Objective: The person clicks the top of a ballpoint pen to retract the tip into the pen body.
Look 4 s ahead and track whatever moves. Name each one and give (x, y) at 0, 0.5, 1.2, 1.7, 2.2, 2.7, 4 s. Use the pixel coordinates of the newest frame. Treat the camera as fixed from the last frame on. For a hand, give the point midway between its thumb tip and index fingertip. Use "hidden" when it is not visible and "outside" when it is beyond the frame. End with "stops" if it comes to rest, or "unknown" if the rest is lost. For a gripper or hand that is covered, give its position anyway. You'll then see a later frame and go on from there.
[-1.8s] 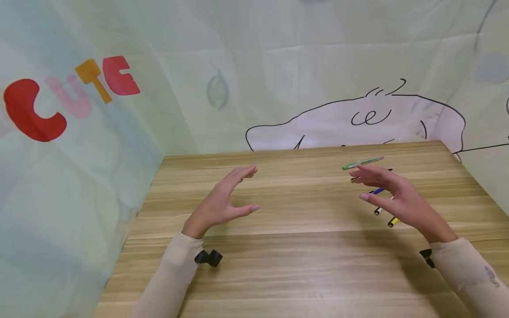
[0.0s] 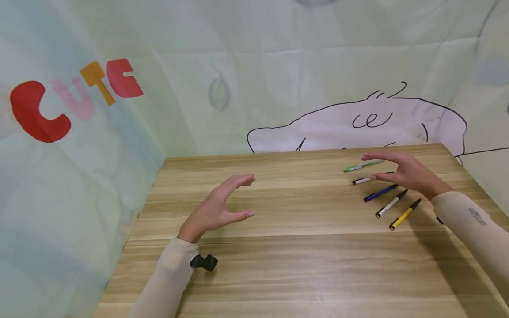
green translucent pen: (364, 165) (364, 165) (364, 165) (364, 167) (363, 167) (364, 161) (369, 156)
right hand: (355, 168) (351, 163) (349, 165) (348, 164) (351, 169) (351, 163) (354, 156)

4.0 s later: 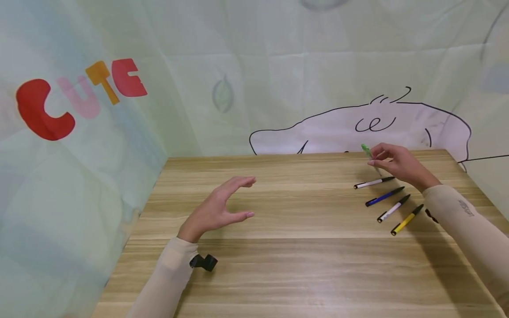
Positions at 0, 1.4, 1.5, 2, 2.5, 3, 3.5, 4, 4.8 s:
green translucent pen: (372, 160) (362, 166) (360, 167) (349, 174) (338, 180) (326, 182) (316, 186) (311, 187) (310, 187)
left hand: (245, 196) (248, 192) (249, 192) (254, 188) (260, 184) (276, 178) (293, 177) (297, 179) (301, 181)
right hand: (357, 160) (349, 166) (348, 167) (337, 173) (325, 177) (313, 181) (303, 184) (298, 185) (297, 183)

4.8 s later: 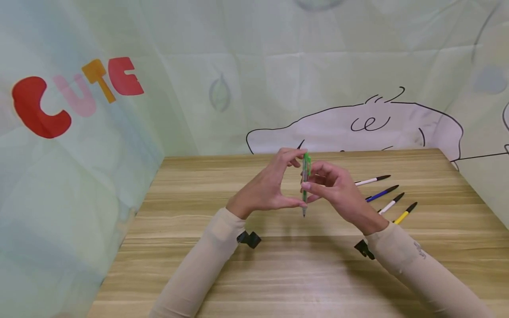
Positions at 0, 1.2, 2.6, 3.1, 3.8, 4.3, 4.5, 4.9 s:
green translucent pen: (305, 185) (318, 184) (361, 165) (360, 164) (365, 167) stops
left hand: (296, 179) (287, 178) (246, 192) (241, 195) (232, 199) stops
right hand: (293, 181) (297, 185) (336, 163) (343, 166) (348, 172) (346, 172) (348, 169) (351, 176)

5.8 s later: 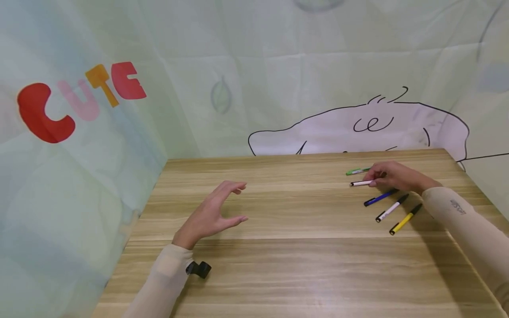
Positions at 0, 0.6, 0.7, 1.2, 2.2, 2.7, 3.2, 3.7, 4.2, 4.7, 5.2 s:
white pen with black grip: (370, 182) (365, 174) (361, 173) (343, 177) (314, 181) (309, 182) (308, 182) (306, 182) (307, 184) (318, 187) (335, 183)
left hand: (238, 201) (247, 195) (251, 192) (267, 180) (297, 172) (301, 175) (302, 176) (300, 175) (297, 177) (280, 182) (257, 188)
right hand: (356, 183) (350, 175) (347, 174) (330, 175) (301, 179) (296, 183) (294, 180) (294, 181) (294, 182) (304, 187) (321, 184)

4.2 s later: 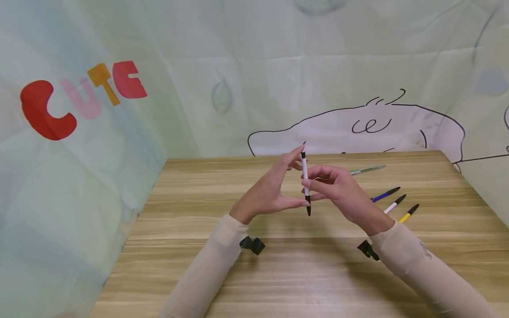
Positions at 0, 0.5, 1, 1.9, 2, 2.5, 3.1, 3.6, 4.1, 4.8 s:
white pen with black grip: (306, 183) (319, 186) (335, 181) (363, 171) (366, 172) (376, 178) stops
left hand: (296, 176) (279, 181) (257, 187) (233, 195) (231, 195) (222, 199) (217, 204) (219, 204) (225, 199) (231, 197)
right hand: (293, 182) (303, 187) (320, 184) (344, 176) (348, 177) (356, 182) (361, 185) (360, 183) (361, 186) (366, 197)

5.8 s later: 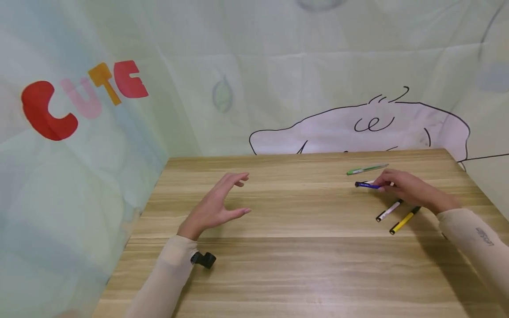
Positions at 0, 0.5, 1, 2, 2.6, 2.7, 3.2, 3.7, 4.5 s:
blue pen with black grip: (375, 186) (366, 179) (345, 180) (313, 178) (305, 180) (304, 179) (304, 179) (305, 178) (321, 181)
left hand: (240, 191) (250, 185) (266, 180) (292, 174) (296, 174) (296, 174) (296, 173) (297, 173) (275, 178)
right hand: (365, 189) (351, 181) (332, 182) (300, 180) (292, 180) (292, 179) (291, 177) (291, 177) (308, 181)

